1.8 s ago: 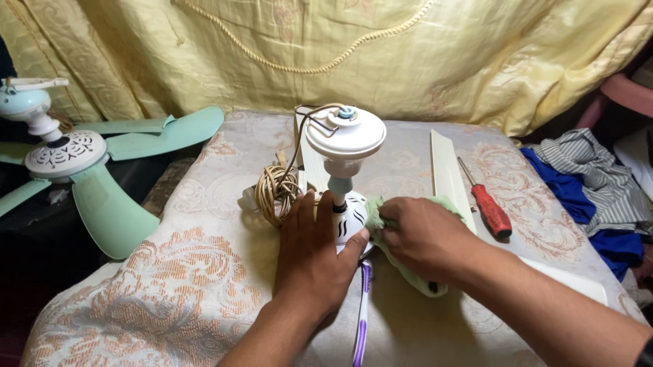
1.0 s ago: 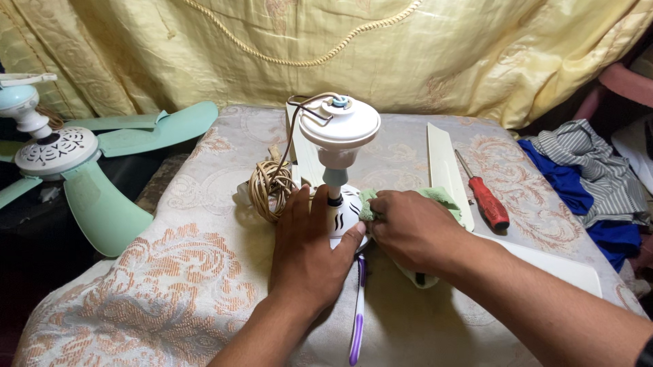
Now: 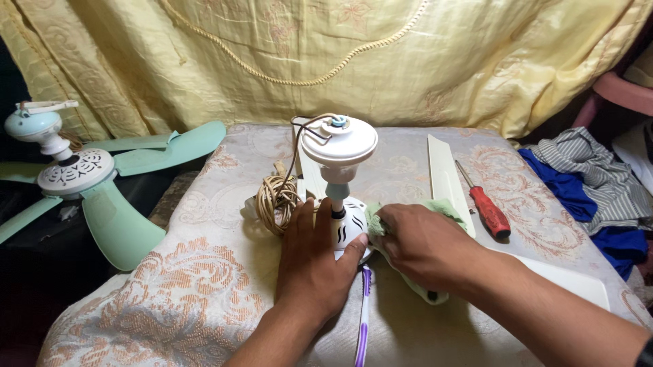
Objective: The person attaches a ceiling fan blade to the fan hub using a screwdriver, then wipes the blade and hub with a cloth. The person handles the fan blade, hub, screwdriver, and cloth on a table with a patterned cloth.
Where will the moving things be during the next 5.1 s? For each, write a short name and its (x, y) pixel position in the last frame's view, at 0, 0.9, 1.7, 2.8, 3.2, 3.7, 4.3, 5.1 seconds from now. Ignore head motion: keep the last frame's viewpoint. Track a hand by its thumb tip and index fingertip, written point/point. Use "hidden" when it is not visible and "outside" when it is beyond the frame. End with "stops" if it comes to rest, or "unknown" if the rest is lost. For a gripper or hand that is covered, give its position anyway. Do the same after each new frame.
light green cloth: (428, 216) (430, 211) (422, 204) (430, 228) (441, 237) (416, 221) (424, 234) (507, 263)
right hand: (382, 239)/(389, 238) (374, 225)/(370, 204) (357, 194)/(362, 180) (408, 268)/(381, 226) (431, 277)/(403, 223) (382, 270)/(373, 213) (403, 268)/(392, 213) (490, 267)/(497, 232)

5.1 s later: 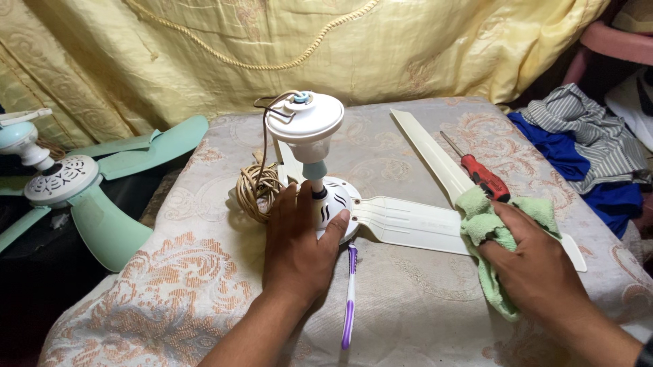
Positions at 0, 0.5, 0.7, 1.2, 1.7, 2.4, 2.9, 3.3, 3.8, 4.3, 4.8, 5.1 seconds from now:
light green cloth: (495, 232) (449, 232) (466, 239) (527, 231) (461, 231) (403, 223) (517, 244) (521, 244) (478, 240) (389, 217) (432, 230) (515, 243)
right hand: (478, 237)/(483, 202) (437, 252)/(437, 207) (453, 256)/(450, 209) (511, 240)/(518, 212) (443, 243)/(453, 204) (395, 251)/(386, 198) (506, 256)/(513, 221) (507, 257)/(520, 225) (464, 251)/(466, 219) (377, 239)/(374, 195) (425, 251)/(420, 204) (497, 254)/(512, 219)

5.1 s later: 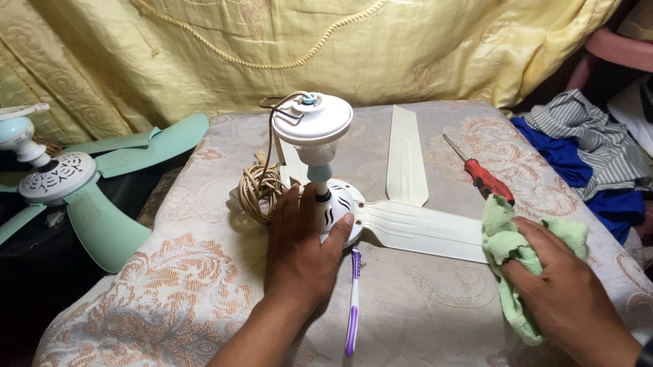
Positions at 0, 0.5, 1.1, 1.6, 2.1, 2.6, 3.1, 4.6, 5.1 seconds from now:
light green cloth: (520, 248) (519, 247) (519, 247) (503, 241) (409, 224) (434, 225) (518, 242) (469, 235) (465, 231)
right hand: (502, 258)/(517, 223) (502, 257)/(516, 222) (501, 258)/(515, 224) (486, 253)/(493, 220) (395, 247)/(392, 197) (427, 253)/(424, 205) (506, 258)/(516, 221) (461, 257)/(465, 217) (446, 246)/(454, 213)

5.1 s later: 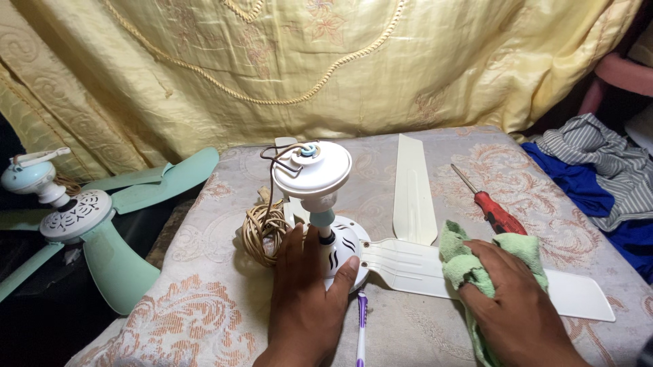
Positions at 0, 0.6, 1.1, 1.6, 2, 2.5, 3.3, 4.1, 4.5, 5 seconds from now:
light green cloth: (477, 265) (418, 256) (488, 266) (471, 261) (411, 252) (411, 253) (471, 263) (399, 250) (406, 253) (471, 262)
right hand: (458, 282)/(466, 245) (409, 282)/(405, 235) (472, 288)/(483, 244) (452, 283)/(461, 242) (399, 282)/(398, 230) (400, 282)/(399, 232) (458, 288)/(464, 242) (393, 273)/(394, 228) (403, 282)/(397, 233) (464, 285)/(466, 238)

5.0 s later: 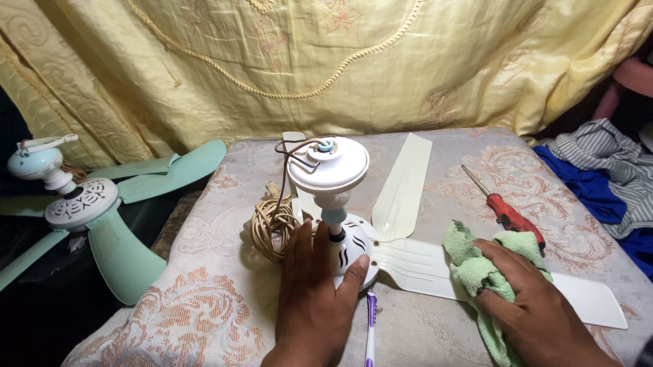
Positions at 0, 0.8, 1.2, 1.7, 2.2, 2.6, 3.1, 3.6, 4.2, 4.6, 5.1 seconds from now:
light green cloth: (485, 268) (409, 255) (418, 266) (429, 258) (429, 287) (441, 247) (441, 247) (436, 264) (419, 248) (488, 244) (443, 246)
white ceiling fan with one attached blade: (342, 240) (341, 242) (342, 246) (341, 255) (336, 259) (336, 259) (336, 259) (336, 259) (340, 249) stops
left hand: (362, 260)/(323, 218) (361, 261)/(325, 222) (360, 264)/(323, 221) (360, 287)/(315, 230) (392, 274)/(404, 288) (535, 255)/(578, 358) (466, 287)/(479, 352) (324, 279)/(302, 261) (356, 246)/(326, 230) (355, 248)/(329, 232) (354, 247)/(324, 228)
right hand: (473, 291)/(477, 242) (398, 275)/(398, 229) (409, 299)/(403, 241) (403, 276)/(412, 233) (416, 237)/(418, 235) (437, 228)/(406, 255) (416, 266)/(415, 292) (411, 316)/(421, 252) (425, 296)/(422, 252) (480, 274)/(500, 240) (436, 288)/(447, 239)

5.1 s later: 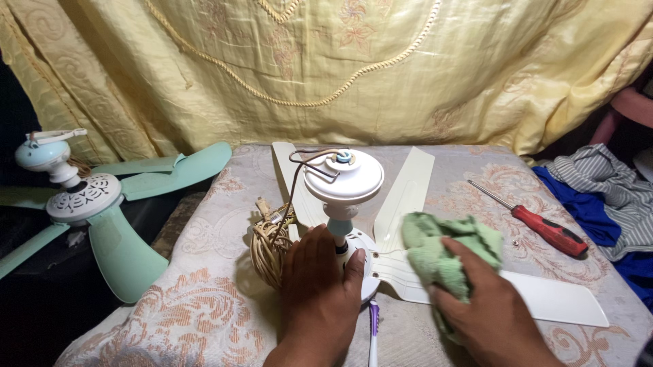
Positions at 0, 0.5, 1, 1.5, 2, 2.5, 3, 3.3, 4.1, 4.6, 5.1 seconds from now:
light green cloth: (447, 255) (460, 262) (503, 267) (408, 253) (465, 262) (491, 258) (470, 260) (542, 281) (448, 263) (446, 263) (519, 272)
right hand: (435, 296)/(447, 249) (455, 297)/(463, 247) (478, 295)/(503, 251) (395, 288)/(407, 233) (463, 301)/(465, 250) (460, 284)/(475, 239) (455, 314)/(448, 251) (507, 319)/(525, 263) (443, 315)/(437, 250) (424, 308)/(433, 265) (491, 316)/(508, 271)

